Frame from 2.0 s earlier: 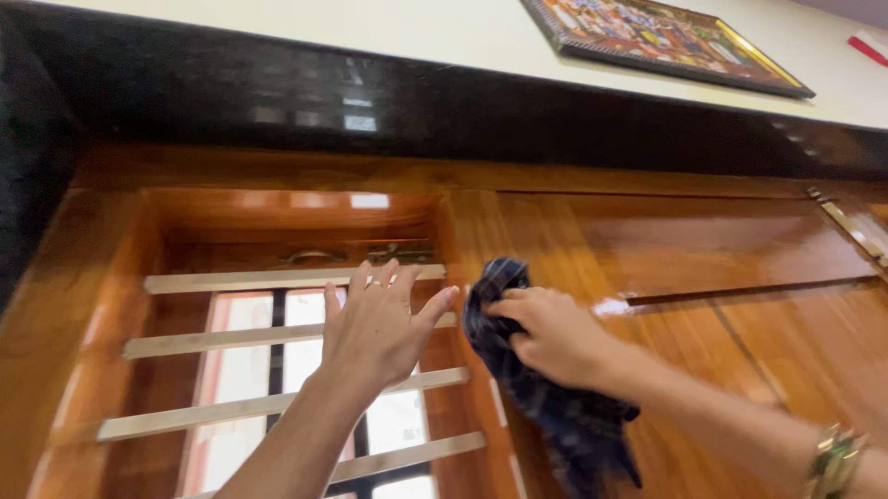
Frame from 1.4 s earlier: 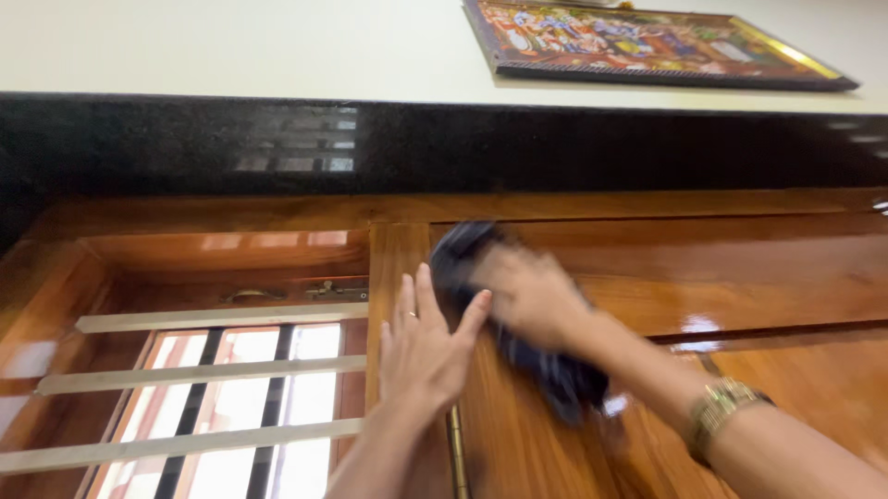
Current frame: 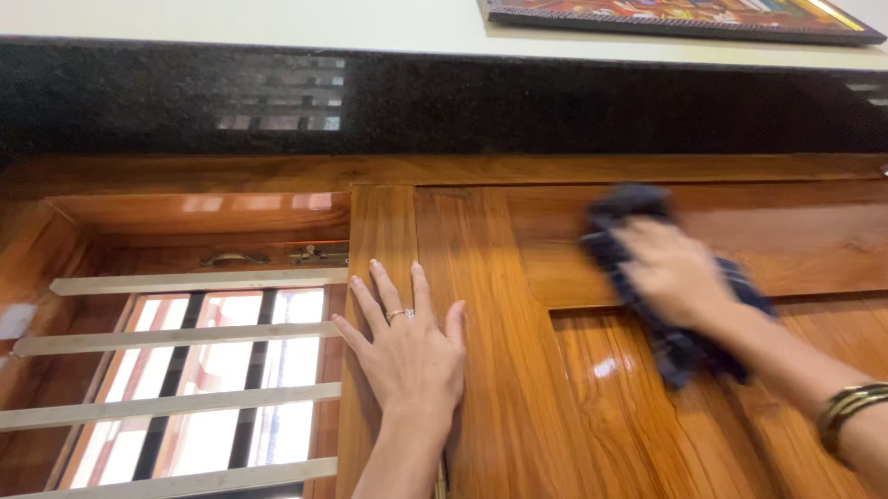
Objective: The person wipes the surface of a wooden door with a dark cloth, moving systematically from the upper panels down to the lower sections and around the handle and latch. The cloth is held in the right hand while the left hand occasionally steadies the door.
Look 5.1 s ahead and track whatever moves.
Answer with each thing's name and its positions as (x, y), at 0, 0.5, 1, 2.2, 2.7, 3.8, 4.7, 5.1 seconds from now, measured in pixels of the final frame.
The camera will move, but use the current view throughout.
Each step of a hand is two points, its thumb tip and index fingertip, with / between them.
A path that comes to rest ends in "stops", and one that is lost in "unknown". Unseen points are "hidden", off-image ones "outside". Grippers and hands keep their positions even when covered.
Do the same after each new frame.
dark blue checked cloth: (666, 284) (517, 278) (839, 255) outside outside outside outside outside
left hand: (453, 307)/(410, 264) (448, 316)/(412, 270) (505, 309)/(464, 295) outside outside outside outside outside
right hand: (621, 257)/(616, 223) (474, 302)/(453, 254) (773, 224)/(802, 192) outside outside outside outside outside

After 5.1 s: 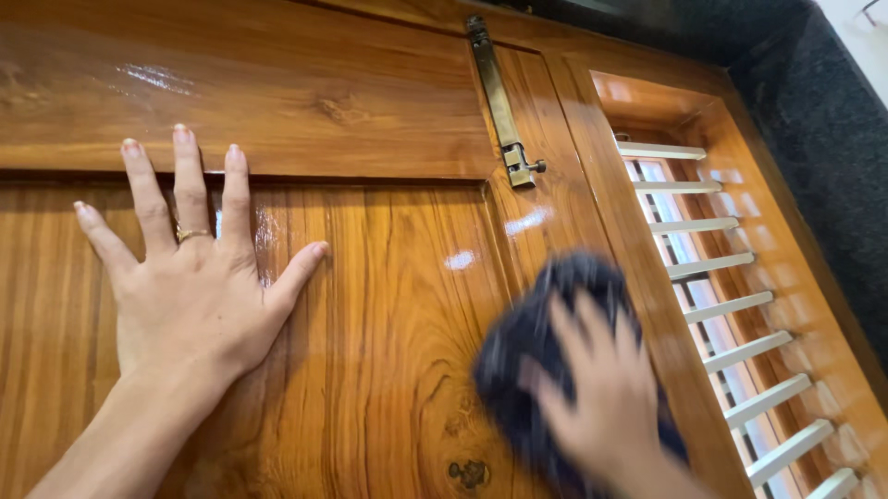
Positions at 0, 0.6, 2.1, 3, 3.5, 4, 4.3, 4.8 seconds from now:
dark blue checked cloth: (572, 374) (287, 299) outside outside hidden outside outside outside
left hand: (313, 249)/(226, 151) (105, 215)/(8, 169) outside unknown
right hand: (526, 370)/(558, 295) (254, 332)/(202, 247) outside outside unknown

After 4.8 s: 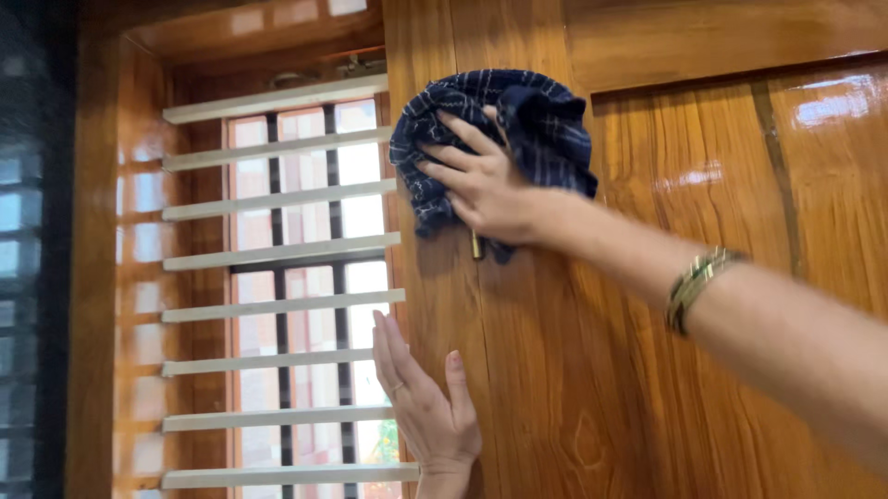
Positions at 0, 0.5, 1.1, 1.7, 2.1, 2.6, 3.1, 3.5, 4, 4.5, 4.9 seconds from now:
dark blue checked cloth: (488, 155) (480, 81) (507, 401) (575, 482) (650, 495) (713, 245) (747, 222) (812, 301) outside outside outside
left hand: (450, 350)/(382, 315) (464, 372)/(398, 343) (435, 364)/(363, 336) (482, 397)/(445, 346) (582, 412)/(526, 349) (710, 325)/(636, 258) (754, 267)/(660, 211) (765, 282)/(706, 216) (793, 292)/(724, 223) (808, 300)/(732, 239) (815, 302)/(735, 246)
right hand: (447, 193)/(416, 160) (432, 74)/(415, 21) (463, 431)/(422, 400) outside outside/(566, 491) (668, 268)/(644, 202) (695, 237)/(671, 186) (741, 331)/(708, 303) (838, 169)/outside outside outside/(819, 478)

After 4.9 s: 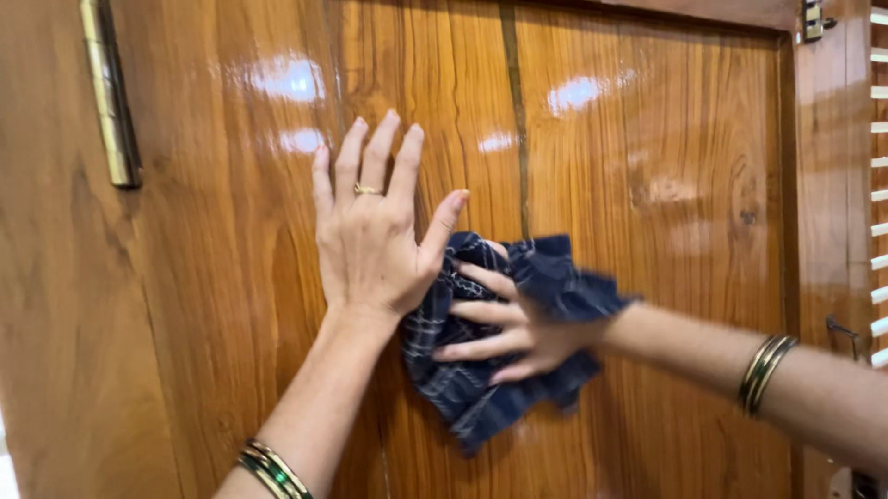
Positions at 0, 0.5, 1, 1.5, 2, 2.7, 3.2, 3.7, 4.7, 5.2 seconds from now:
dark blue checked cloth: (506, 330) (514, 213) (671, 241) (509, 135) (582, 109) (774, 112) (763, 217) (704, 223) (690, 114) (551, 223)
left hand: (461, 194)/(409, 129) (464, 209)/(409, 146) (463, 193)/(410, 133) (465, 177)/(415, 104) (471, 176)/(430, 103) (520, 176)/(506, 108) (688, 174)/(678, 116) (690, 153)/(665, 106) (593, 142)/(552, 87) (366, 139)/(302, 62)
right hand: (491, 379)/(446, 361) (457, 234)/(483, 155) (635, 221)/(685, 189) (483, 161)/(484, 82) (553, 83)/(569, 2) (755, 91)/(797, 45) (737, 210)/(756, 154) (698, 253)/(672, 218) (653, 104)/(650, 72) (524, 255)/(494, 232)

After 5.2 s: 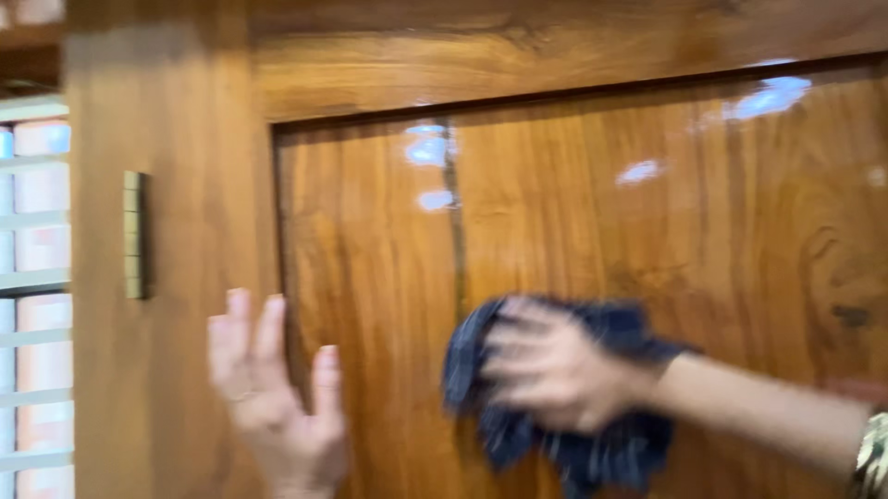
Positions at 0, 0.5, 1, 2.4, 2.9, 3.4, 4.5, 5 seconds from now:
dark blue checked cloth: (562, 388) (332, 381) (338, 230) outside (413, 382) outside (697, 471) (784, 324)
left hand: (327, 352)/(271, 303) (229, 479)/(172, 426) (216, 493)/(164, 440) outside outside outside/(297, 491) (605, 486)/(551, 423) outside/(655, 440)
right hand: (533, 423)/(488, 404) (279, 428)/(262, 347) (295, 251)/(258, 181) outside (365, 422)/(356, 355) outside (653, 491)/(612, 439) (714, 360)/(694, 293)

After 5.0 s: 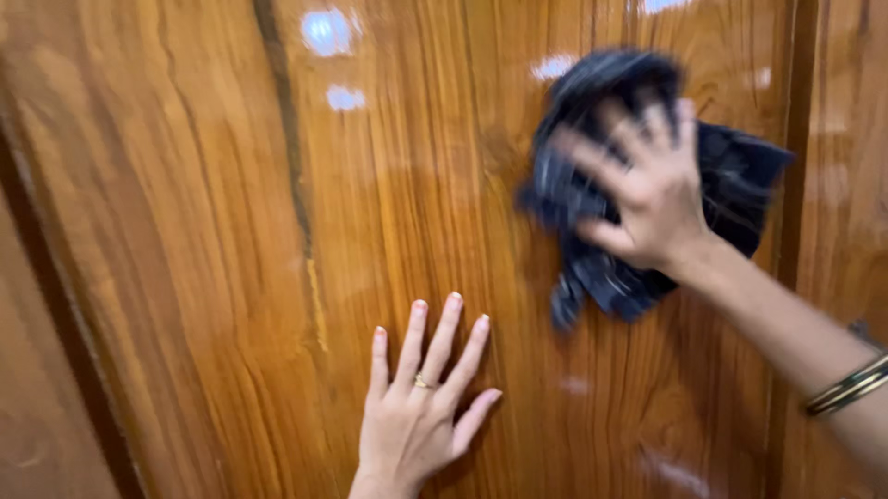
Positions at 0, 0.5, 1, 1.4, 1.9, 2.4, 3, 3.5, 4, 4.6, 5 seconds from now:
dark blue checked cloth: (641, 180) (654, 413) (758, 244) (795, 395) (783, 275) (886, 266) outside outside outside outside outside
left hand: (496, 391)/(481, 320) (508, 379)/(493, 312) (543, 369)/(514, 308) (732, 340)/(715, 266) (764, 337)/(730, 260) (735, 320)/(731, 255) (760, 312)/(760, 248) (798, 293)/(776, 237) outside outside outside
right hand: (560, 226)/(553, 141) (630, 460)/(583, 423) (687, 224)/(746, 165) (703, 395)/(760, 323) (707, 276)/(758, 209) (872, 283)/outside (806, 290)/outside outside outside outside outside

